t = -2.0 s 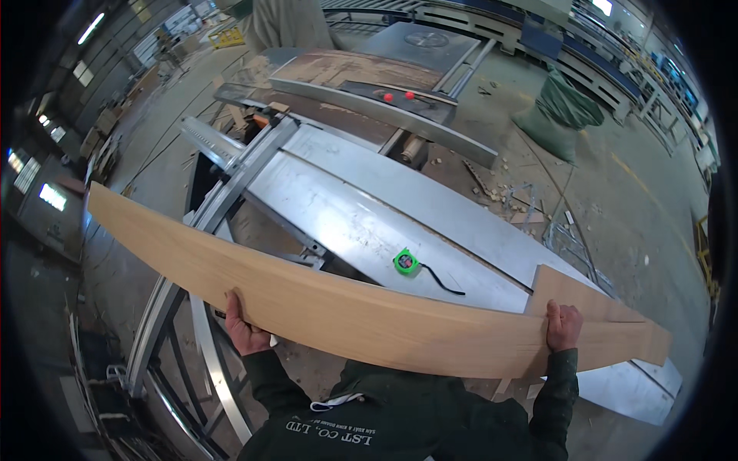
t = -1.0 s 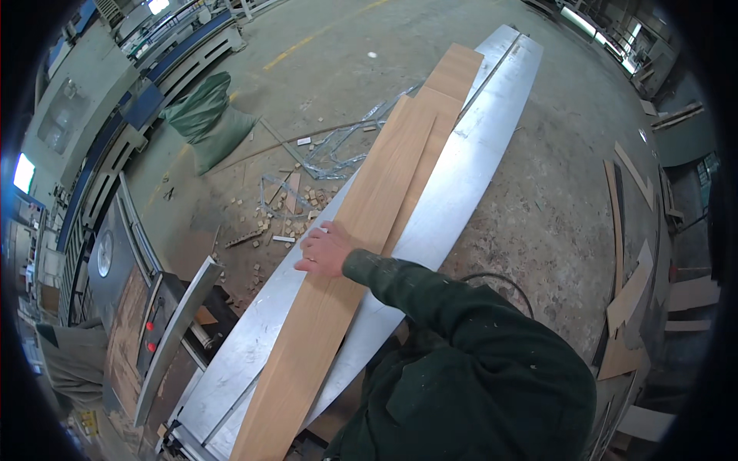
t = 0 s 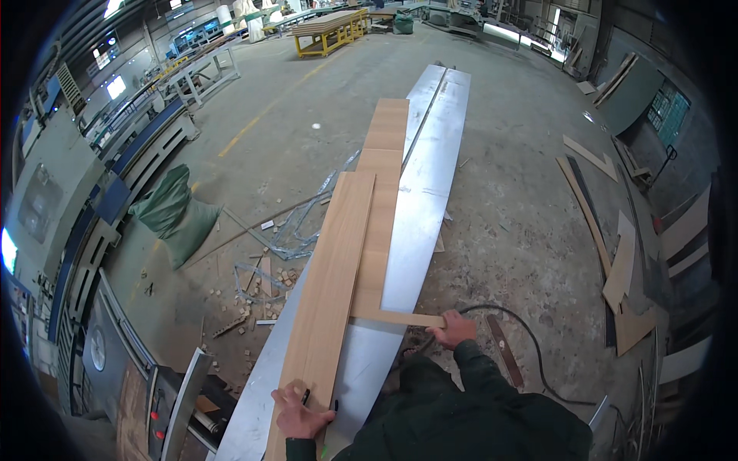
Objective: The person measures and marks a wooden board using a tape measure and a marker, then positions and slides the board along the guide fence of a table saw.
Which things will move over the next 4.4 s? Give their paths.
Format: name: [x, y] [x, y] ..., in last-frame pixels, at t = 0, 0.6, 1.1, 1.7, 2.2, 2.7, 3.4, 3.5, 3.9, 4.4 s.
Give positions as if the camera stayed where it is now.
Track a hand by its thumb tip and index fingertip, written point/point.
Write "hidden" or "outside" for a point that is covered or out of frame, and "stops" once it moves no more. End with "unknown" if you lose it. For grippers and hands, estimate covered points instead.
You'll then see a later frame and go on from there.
long wooden board: [321, 311] [323, 295] [318, 305] [318, 303] [319, 338] [330, 352] [321, 405] [316, 403] [301, 361] [311, 354]
L-shaped wooden offcut: [384, 190] [412, 141] [444, 120] [442, 122] [442, 122] [442, 122] hidden hidden hidden hidden
black marker pen: [306, 398] hidden hidden hidden hidden hidden [347, 418] [345, 402] [354, 312] [364, 290]
left hand: [332, 416]/[294, 390] [332, 411]/[291, 389] [324, 417]/[280, 397] [334, 403]/[292, 398] outside outside [324, 406]/[331, 400] [323, 388]/[330, 382] [338, 298]/[349, 298] [346, 278]/[359, 279]
right hand: [428, 331]/[445, 319] [467, 221]/[478, 217] [476, 188]/[486, 189] [330, 277]/[322, 263] [272, 377]/[292, 363] [307, 287]/[320, 285] [328, 188]/[340, 186] [333, 176]/[343, 175] [361, 145]/[365, 136] [363, 154]/[371, 145]

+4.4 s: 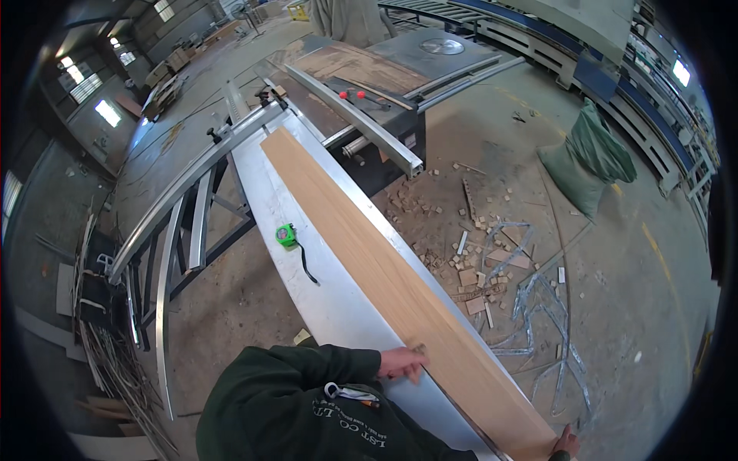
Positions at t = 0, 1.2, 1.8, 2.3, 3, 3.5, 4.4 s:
long wooden board: [386, 280] [415, 247] [420, 216] [406, 193] [391, 177] [376, 163] [388, 185]
black marker pen: [407, 369] [403, 260] [397, 210] [377, 183] [358, 154] [339, 137] [350, 168]
left hand: [430, 359]/[422, 370] [408, 260]/[387, 258] [401, 214]/[382, 215] [384, 185]/[368, 191] [364, 160]/[355, 168] [345, 143]/[338, 149] [354, 167]/[348, 177]
right hand: [566, 427]/[570, 437] [563, 399]/[563, 399] [560, 366]/[564, 376] [546, 328]/[552, 344] [527, 294]/[539, 316] [497, 258]/[511, 282] [524, 321]/[531, 332]

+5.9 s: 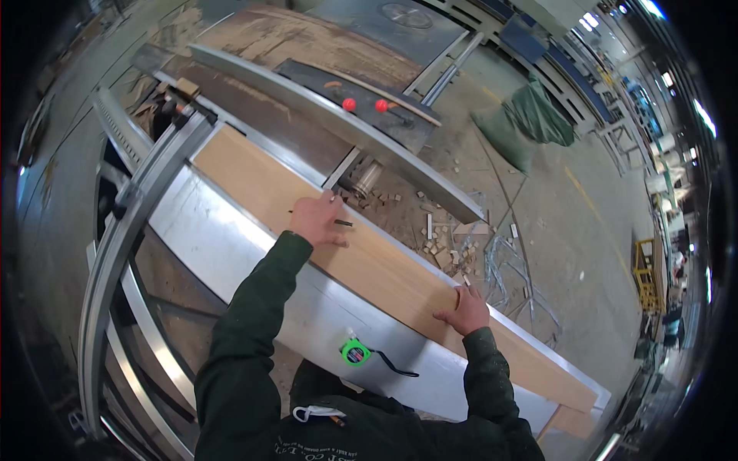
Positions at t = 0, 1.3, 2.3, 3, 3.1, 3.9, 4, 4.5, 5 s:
long wooden board: [381, 271] [415, 263] [403, 246] [334, 200] [337, 199] [363, 200] stops
black marker pen: [340, 222] [316, 214] [322, 218] [330, 222] [334, 222] [299, 103] [293, 93] [293, 97] [289, 91]
locking lever with red knob: [382, 105] [382, 105] [382, 105] [382, 105] [382, 105] [382, 105] [382, 105] [412, 87] [411, 84]
left hand: [345, 247]/[338, 208] [330, 224]/[324, 196] [337, 227]/[323, 198] [338, 225]/[324, 200] [340, 226]/[325, 200] [298, 109]/[298, 88] [289, 101]/[288, 84] [288, 107]/[282, 94] [285, 103]/[280, 90]
right hand: [437, 314]/[457, 292] [458, 335]/[481, 313] [469, 320]/[452, 324] [428, 106]/[422, 111] [425, 108]/[428, 117] [439, 105]/[430, 113] [430, 102]/[437, 101] [403, 84]/[408, 81] [433, 114]/[433, 117]

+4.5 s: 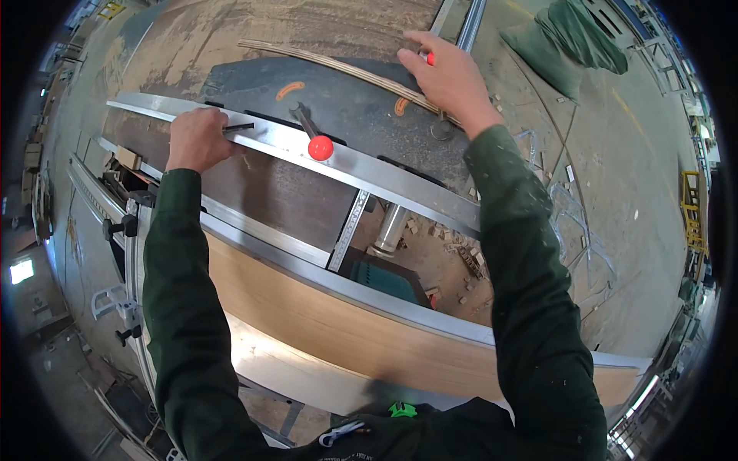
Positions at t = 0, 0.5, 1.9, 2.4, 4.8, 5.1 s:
long wooden board: [369, 343] [369, 343] [369, 343] [369, 343] [470, 316] [485, 301]
black marker pen: [238, 128] [226, 125] [242, 119] [234, 117] [499, 363] [512, 343]
saw rip fence with dark base: [321, 158] [324, 160] [321, 156] [313, 155] [348, 182] [348, 182]
locking lever with red knob: [430, 59] [471, 196] stops
left hand: [237, 148]/[219, 133] [227, 146]/[212, 131] [246, 152]/[231, 136] [237, 153]/[222, 138] [507, 365]/[480, 358] [520, 347]/[476, 350]
right hand: [410, 51]/[416, 40] [473, 87]/[470, 85] [477, 78]/[476, 73] [456, 80]/[454, 78] [610, 334]/[618, 323] [608, 325]/[614, 315]

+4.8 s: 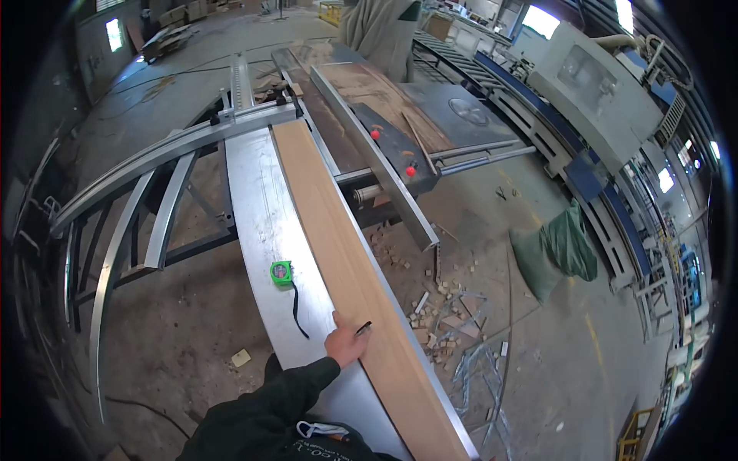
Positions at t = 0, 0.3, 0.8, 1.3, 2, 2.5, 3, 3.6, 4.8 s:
long wooden board: [361, 294] [377, 288] [383, 289] [392, 268] [389, 251] [386, 244] [383, 230] [363, 193] [334, 150]
black marker pen: [362, 330] [381, 320] [397, 338] [404, 307] [398, 281] [391, 265] [385, 244] [362, 200] [352, 185]
left hand: [368, 331]/[350, 316] [386, 325]/[352, 304] [400, 344]/[368, 322] [406, 313]/[375, 292] [396, 286]/[368, 269] [389, 272]/[362, 256] [382, 249]/[356, 235] [360, 205]/[338, 200] [351, 193]/[327, 182]
right hand: [488, 454]/[501, 449] [488, 448]/[498, 444] [504, 446]/[508, 446] [510, 434]/[508, 437] [507, 420]/[504, 424] [504, 413]/[502, 417] [502, 403]/[500, 407] [486, 371]/[483, 375] [440, 278]/[437, 285]

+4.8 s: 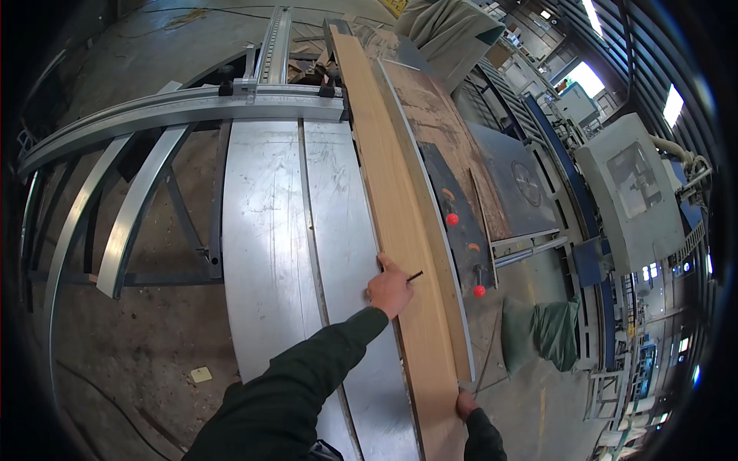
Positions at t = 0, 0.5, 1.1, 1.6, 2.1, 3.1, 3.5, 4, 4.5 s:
long wooden board: [398, 207] [386, 197] [412, 219] [404, 209] [403, 215] [407, 231] [395, 240] [404, 230] [390, 238]
black marker pen: [413, 278] [396, 228] [403, 219] [404, 240] [412, 259] [382, 205] [395, 285] [407, 304] [417, 395]
left hand: [408, 287]/[381, 258] [391, 235]/[361, 214] [402, 229]/[377, 216] [406, 246]/[388, 241] [407, 266]/[382, 248] [389, 218]/[370, 211] [401, 293]/[374, 272] [409, 309]/[382, 284] [418, 398]/[406, 371]
right hand: [458, 390]/[450, 390] [458, 390]/[446, 390] outside [463, 448]/[459, 455] [477, 412]/[463, 416] [455, 407]/[447, 417] [462, 440]/[446, 448] [476, 385]/[443, 388] [472, 436]/[441, 443]

